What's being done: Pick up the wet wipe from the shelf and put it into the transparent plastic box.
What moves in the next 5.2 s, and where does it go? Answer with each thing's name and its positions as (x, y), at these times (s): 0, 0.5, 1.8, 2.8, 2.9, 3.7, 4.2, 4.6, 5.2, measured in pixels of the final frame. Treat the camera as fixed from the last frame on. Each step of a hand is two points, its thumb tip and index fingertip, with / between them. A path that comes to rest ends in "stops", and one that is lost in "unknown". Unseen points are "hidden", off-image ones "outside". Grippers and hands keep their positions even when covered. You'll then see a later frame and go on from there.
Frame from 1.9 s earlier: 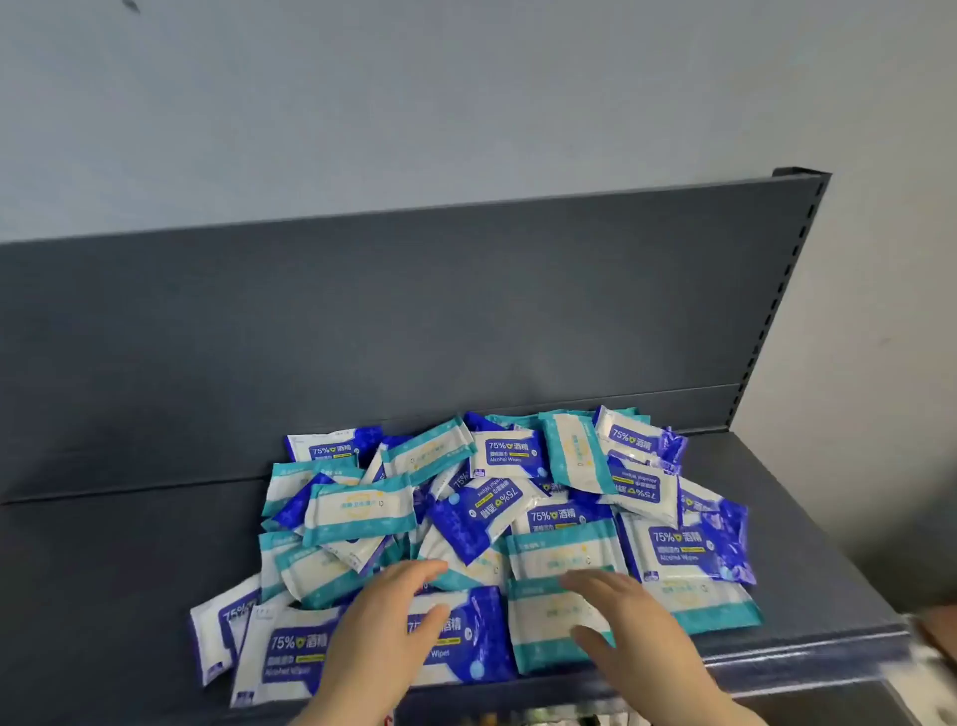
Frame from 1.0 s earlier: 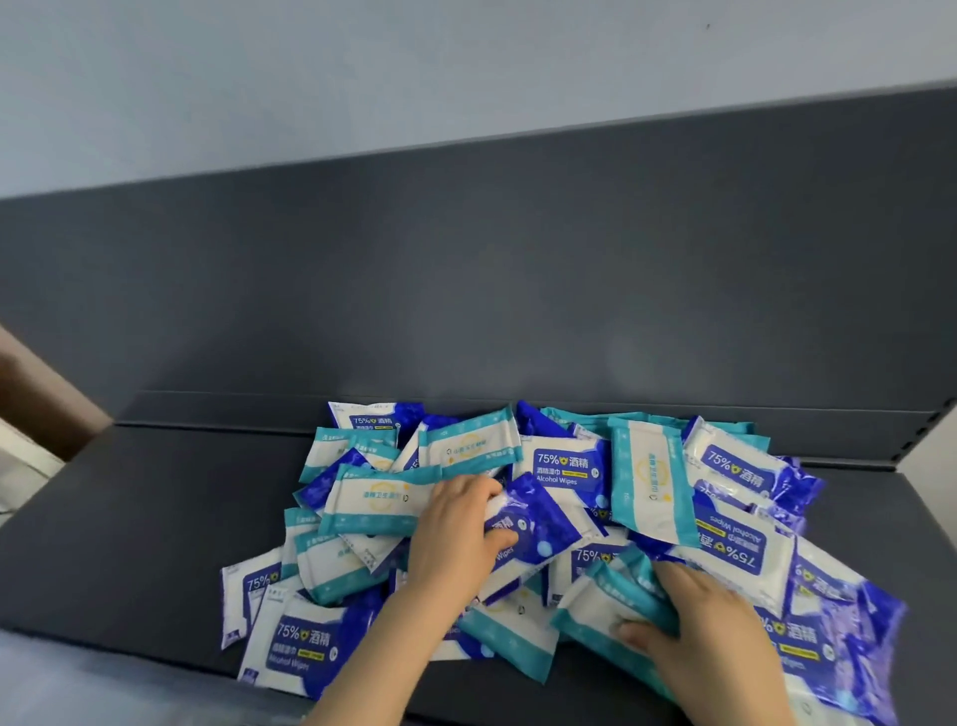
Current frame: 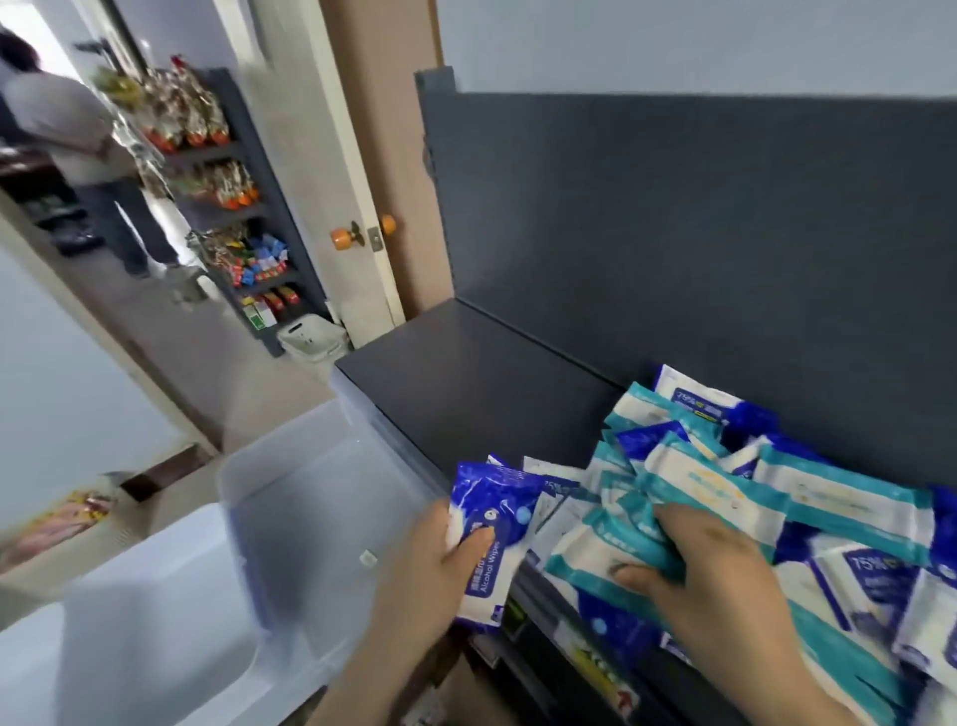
blue wet wipe packs: (490, 539) (283, 516) (306, 532) stops
teal wet wipe packs: (616, 557) (310, 527) (346, 560) stops
blue wet wipe packs: (591, 599) (591, 599) (591, 599) (588, 576) (590, 578) (537, 481) (385, 453) (302, 483) (319, 519)
teal wet wipe packs: (715, 494) (715, 494) (715, 494) (679, 479) (665, 460) (659, 424) (436, 411) (330, 479) (317, 547)
left hand: (488, 523)/(473, 529) (280, 508)/(274, 492) (360, 491)/(366, 479) (605, 559)/(592, 497) (606, 559)/(589, 500) (539, 462)/(522, 444) (363, 434)/(348, 435) (277, 456)/(271, 471) (294, 487)/(282, 491)
right hand: (613, 588)/(645, 535) (316, 529)/(331, 510) (377, 492)/(370, 470) (688, 477)/(710, 482) (672, 461)/(697, 469) (660, 421)/(699, 413) (435, 408)/(453, 390) (330, 479)/(347, 458) (317, 545)/(323, 532)

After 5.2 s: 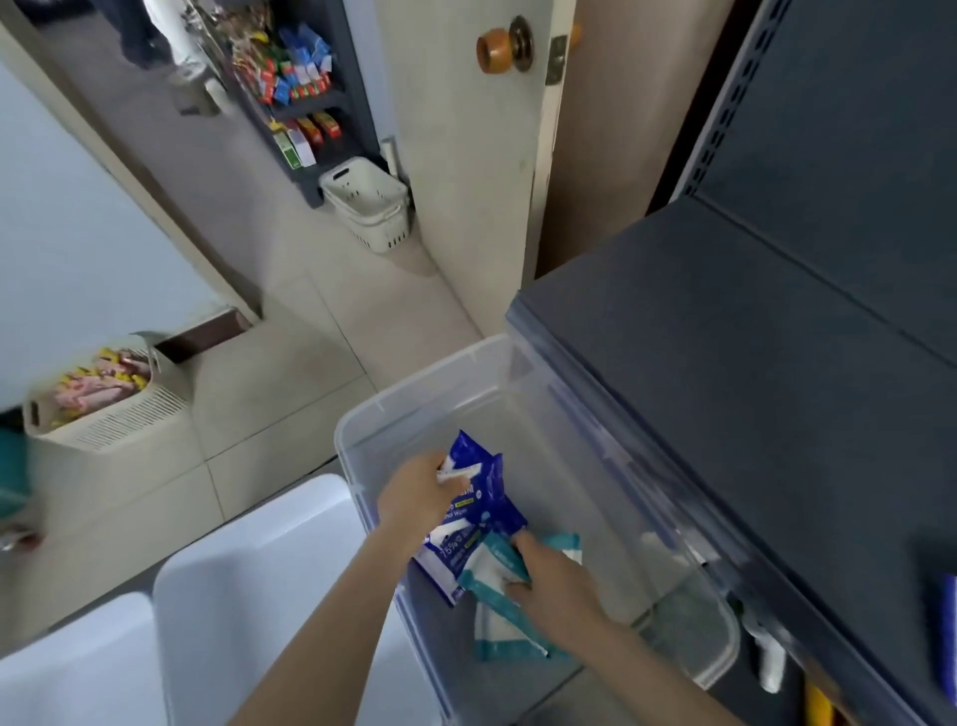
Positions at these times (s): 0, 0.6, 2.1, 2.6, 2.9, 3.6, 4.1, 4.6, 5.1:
blue wet wipe packs: (471, 501) (499, 510) (491, 509) stops
teal wet wipe packs: (505, 576) (543, 609) stops
teal wet wipe packs: hidden hidden outside outside outside (766, 611) (487, 518) (467, 464) (459, 492)
teal wet wipe packs: hidden hidden hidden hidden hidden hidden (690, 671) (494, 556) (495, 579)
left hand: (459, 477)/(447, 486) (512, 500)/(507, 469) outside outside outside (755, 591)/(723, 576) (471, 508)/(449, 492) (456, 455)/(448, 440) (448, 475)/(440, 443)
right hand: (509, 577)/(511, 555) (589, 578)/(574, 527) outside outside outside outside (626, 592)/(641, 556) (505, 542)/(509, 525) (502, 561)/(498, 521)

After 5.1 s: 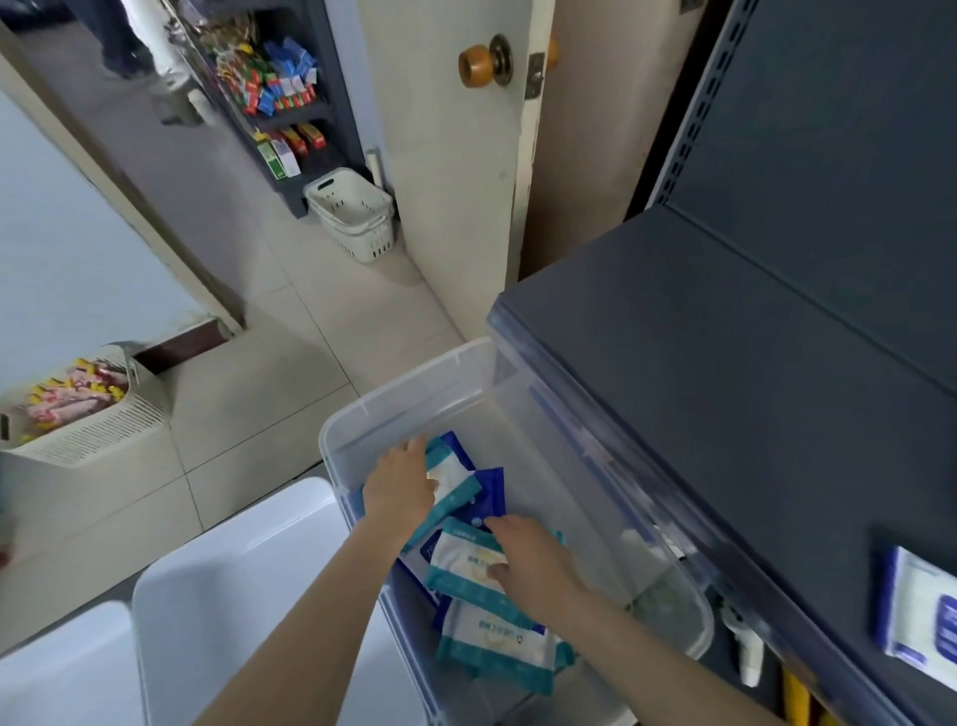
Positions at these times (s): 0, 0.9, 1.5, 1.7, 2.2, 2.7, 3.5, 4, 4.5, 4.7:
blue and teal wet wipe packs: (924, 614) (924, 614) outside outside outside outside (707, 559) (439, 487) (446, 496) (456, 494)
teal and blue wet wipe packs: outside outside outside outside outside outside (886, 613) (568, 563) (485, 582) (490, 583)
left hand: (433, 474)/(425, 443) outside outside outside outside outside (647, 504)/(626, 493) (406, 472)/(403, 450) (418, 483)/(419, 464) (427, 477)/(427, 445)
right hand: (487, 557)/(482, 518) outside outside outside outside outside (905, 591)/(909, 538) (570, 540)/(572, 506) (485, 569)/(485, 539) (508, 557)/(507, 515)

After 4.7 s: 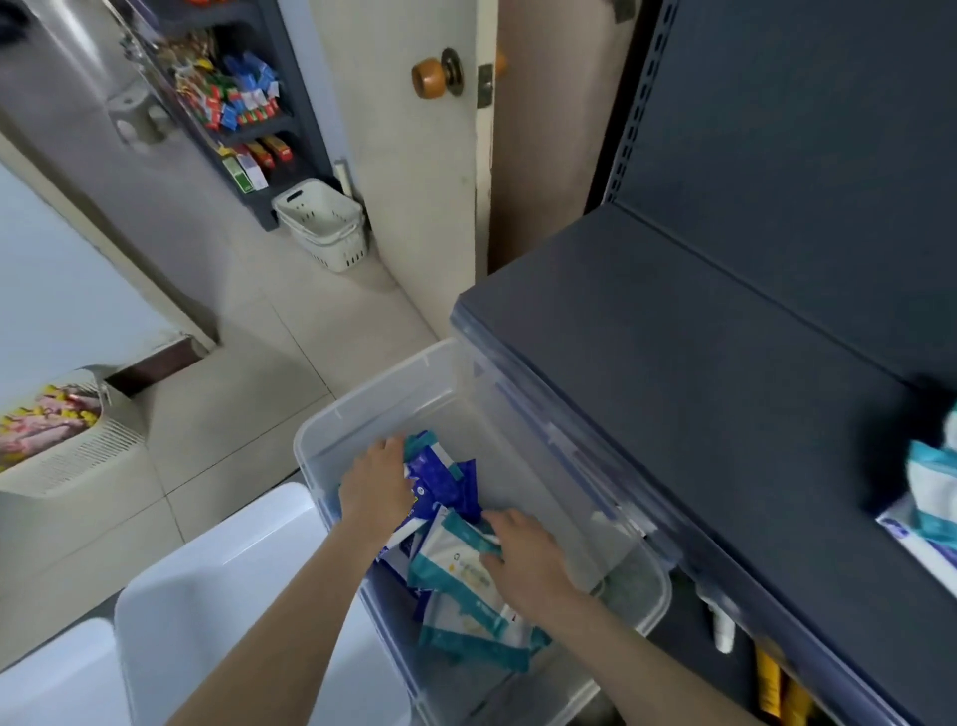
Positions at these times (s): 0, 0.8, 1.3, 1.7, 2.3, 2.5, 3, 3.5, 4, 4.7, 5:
blue and teal wet wipe packs: (429, 486) (607, 567) (607, 567) (607, 567) (607, 567) (607, 567) hidden hidden hidden hidden hidden
teal and blue wet wipe packs: (467, 569) hidden hidden hidden hidden (492, 586) (492, 586) (492, 586) (492, 586) hidden hidden
teal and blue wet wipe packs: (933, 494) (933, 494) (933, 537) (899, 575) (914, 550) (826, 506) (448, 444) (407, 442) (406, 438) hidden hidden
blue and teal wet wipe packs: hidden outside outside outside outside outside (635, 495) (415, 518) (450, 547) stops
left hand: (403, 474)/(401, 443) outside outside outside outside/(927, 515) (879, 509)/(832, 482) (442, 444)/(426, 457) (393, 437)/(383, 433) (400, 439)/(399, 411) outside outside
right hand: (483, 543)/(481, 504) outside outside outside outside outside (620, 487)/(641, 431) (435, 528)/(444, 501) (480, 520)/(476, 484) outside outside

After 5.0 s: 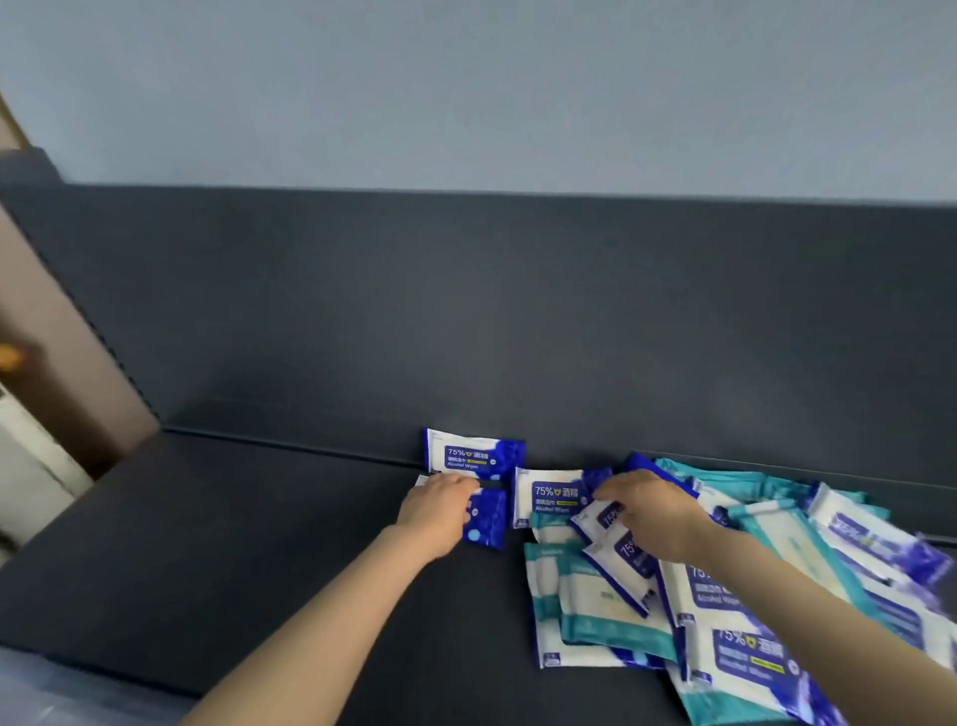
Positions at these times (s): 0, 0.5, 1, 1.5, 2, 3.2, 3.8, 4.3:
blue wet wipe packs: (471, 494) (485, 467) (456, 459) (205, 580) outside outside hidden hidden
blue wet wipe packs: (628, 554) (637, 543) (588, 489) (357, 550) outside outside hidden hidden
blue wet wipe pack: (710, 596) (710, 596) (710, 596) (710, 596) (710, 596) (710, 596) (710, 596) (721, 619)
left hand: (464, 502)/(477, 477) (478, 463)/(483, 440) (446, 463)/(430, 453) (186, 576)/(151, 586) outside outside (350, 657)/(351, 612) (638, 587)/(618, 534)
right hand: (632, 509)/(591, 488) (649, 555)/(595, 492) (578, 484)/(583, 450) (356, 552)/(364, 513) outside outside (449, 690)/(439, 622) (740, 612)/(702, 558)

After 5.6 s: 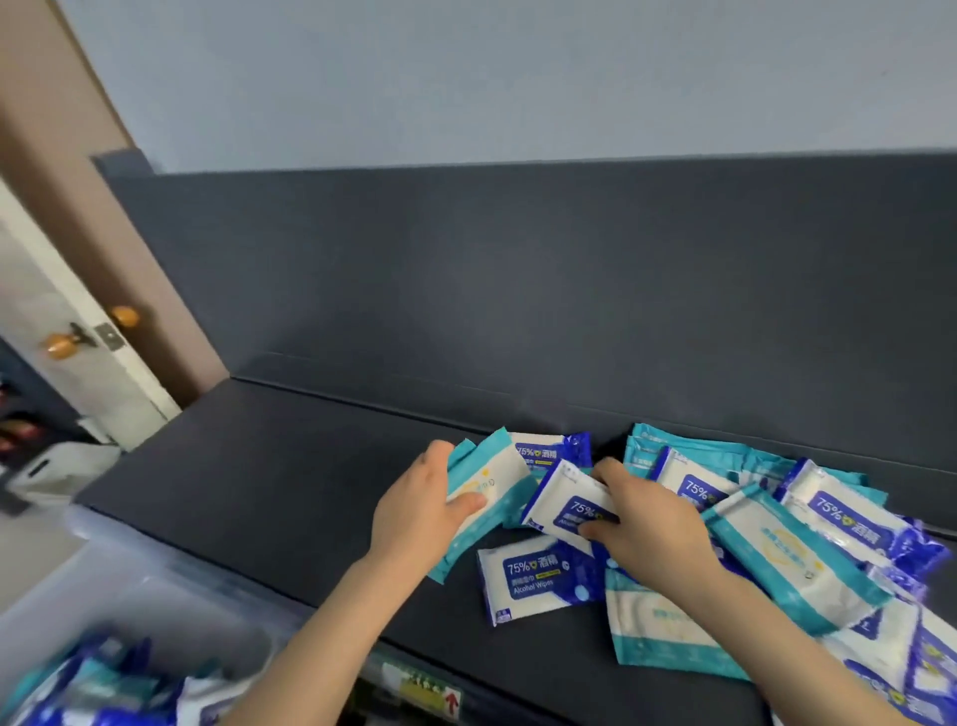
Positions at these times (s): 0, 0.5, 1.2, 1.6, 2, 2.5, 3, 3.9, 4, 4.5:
teal wet wipe packs: (481, 494) (262, 571) outside outside outside outside outside hidden hidden hidden
blue wet wipe pack: (576, 509) (366, 546) (47, 692) (57, 708) (112, 703) (124, 689) outside hidden hidden hidden
blue wet wipe pack: (538, 576) (538, 576) (538, 576) (538, 576) (538, 576) (538, 576) (538, 576) (542, 575) (544, 573) (550, 514)
teal wet wipe pack: (792, 557) hidden hidden hidden hidden hidden hidden (792, 555) (770, 544) (661, 559)
left hand: (482, 487)/(454, 458) (273, 561)/(239, 535) outside outside outside outside (107, 597)/(119, 561) (539, 579)/(534, 532) (543, 581)/(536, 533) (540, 505)/(537, 484)
right hand: (575, 511)/(588, 476) (384, 545)/(391, 508) (99, 679)/(107, 639) (85, 704)/(95, 672) (123, 699)/(129, 682) (123, 678)/(118, 636) (198, 605)/(205, 559) (691, 522)/(685, 478) (713, 520)/(711, 484) (661, 555)/(641, 485)

